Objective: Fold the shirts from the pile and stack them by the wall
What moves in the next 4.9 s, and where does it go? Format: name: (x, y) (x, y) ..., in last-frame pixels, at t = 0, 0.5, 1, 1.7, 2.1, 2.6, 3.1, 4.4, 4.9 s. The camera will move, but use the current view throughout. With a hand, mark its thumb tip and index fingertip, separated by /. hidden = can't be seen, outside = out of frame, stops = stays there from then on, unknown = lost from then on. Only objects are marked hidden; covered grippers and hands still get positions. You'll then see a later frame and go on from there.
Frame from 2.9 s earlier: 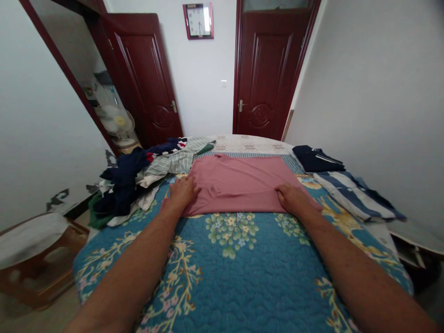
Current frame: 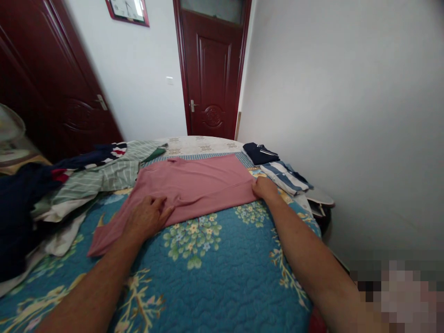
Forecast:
left hand: (173, 208)/(170, 203) (173, 207)/(168, 202) (157, 206)/(150, 203) (139, 204)/(136, 206) (178, 210)/(180, 200) (163, 208)/(159, 199) (148, 206)/(144, 198) (141, 186)/(144, 182) (156, 172)/(152, 166)
right hand: (254, 183)/(258, 186) (259, 181)/(260, 180) (259, 184)/(262, 184) (256, 181)/(259, 180) (214, 201)/(216, 200) (237, 187)/(242, 181) (244, 185)/(249, 180) (239, 178)/(242, 178) (233, 161)/(233, 153)

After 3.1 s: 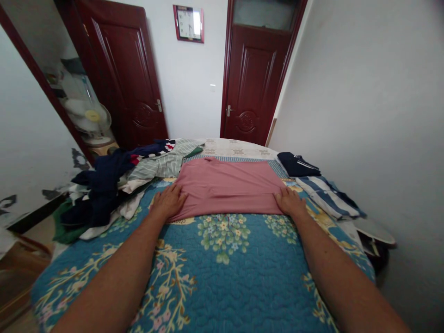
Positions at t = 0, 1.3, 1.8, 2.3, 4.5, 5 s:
pink shirt: (228, 188) (225, 188) (225, 191) (224, 195) (233, 196) (230, 196)
left hand: (187, 194)/(184, 187) (184, 175)/(185, 172) (194, 166)/(191, 160) (192, 167)/(189, 166) (195, 195)/(194, 190) (198, 200)/(198, 202)
right hand: (275, 193)/(281, 188) (270, 185)/(273, 186) (265, 166)/(266, 158) (264, 166)/(264, 163) (280, 191)/(283, 187) (282, 191)/(284, 188)

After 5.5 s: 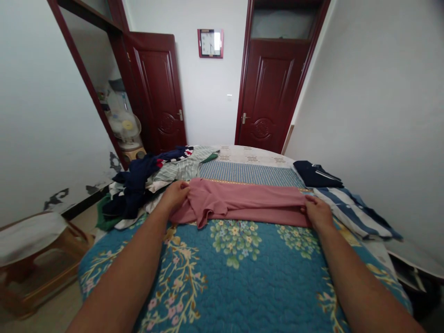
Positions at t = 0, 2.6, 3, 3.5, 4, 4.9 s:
left hand: (190, 189)/(190, 189) (192, 180)/(190, 176) (192, 181)/(190, 176) (202, 190)/(202, 181) (205, 203)/(204, 206) (203, 212)/(210, 209)
right hand: (303, 202)/(302, 195) (299, 184)/(299, 187) (297, 188)/(299, 185) (274, 206)/(272, 201) (277, 209)/(277, 202) (247, 215)/(243, 201)

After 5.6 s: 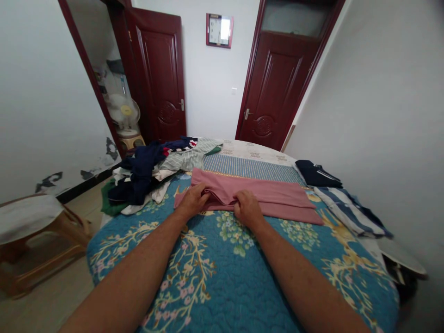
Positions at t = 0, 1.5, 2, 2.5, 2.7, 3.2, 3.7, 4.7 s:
left hand: (208, 194)/(213, 189) (200, 181)/(200, 185) (201, 178)/(200, 178) (219, 190)/(222, 186) (220, 190)/(222, 185) (219, 188)/(220, 184) (219, 191)/(216, 181) (224, 194)/(227, 192)

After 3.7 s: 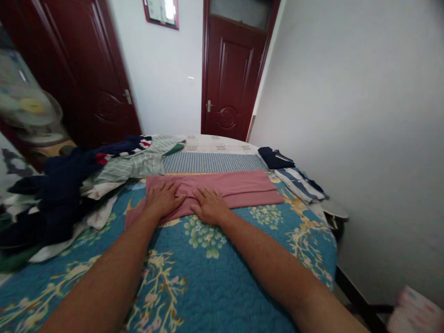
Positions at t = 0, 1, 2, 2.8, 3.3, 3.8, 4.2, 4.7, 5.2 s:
left hand: (185, 195)/(181, 184) (191, 197)/(194, 195) (198, 197)/(201, 197) (204, 202)/(207, 198) (198, 198)/(200, 200) (202, 197)/(200, 198) (199, 196)/(196, 193) (197, 203)/(193, 192) (197, 204)/(194, 193)
right hand: (191, 208)/(192, 193) (279, 191)/(278, 189) (277, 190)/(274, 186) (277, 189)/(274, 190) (276, 188)/(278, 187) (273, 188)/(277, 190) (273, 186)/(275, 183) (275, 189)/(273, 192) (267, 184)/(265, 179)

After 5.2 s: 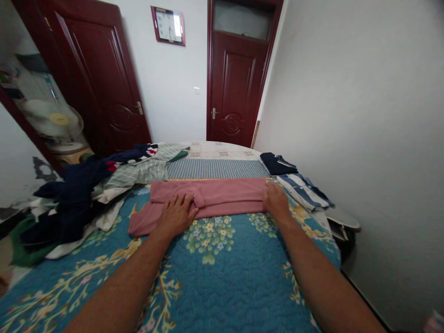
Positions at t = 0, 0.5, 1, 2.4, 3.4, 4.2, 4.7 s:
right hand: (266, 190)/(264, 184) (213, 192)/(217, 183) (236, 187)/(241, 181) (234, 195)/(237, 187) (237, 187)/(240, 182) (243, 181)/(250, 177) (269, 185)/(274, 184)

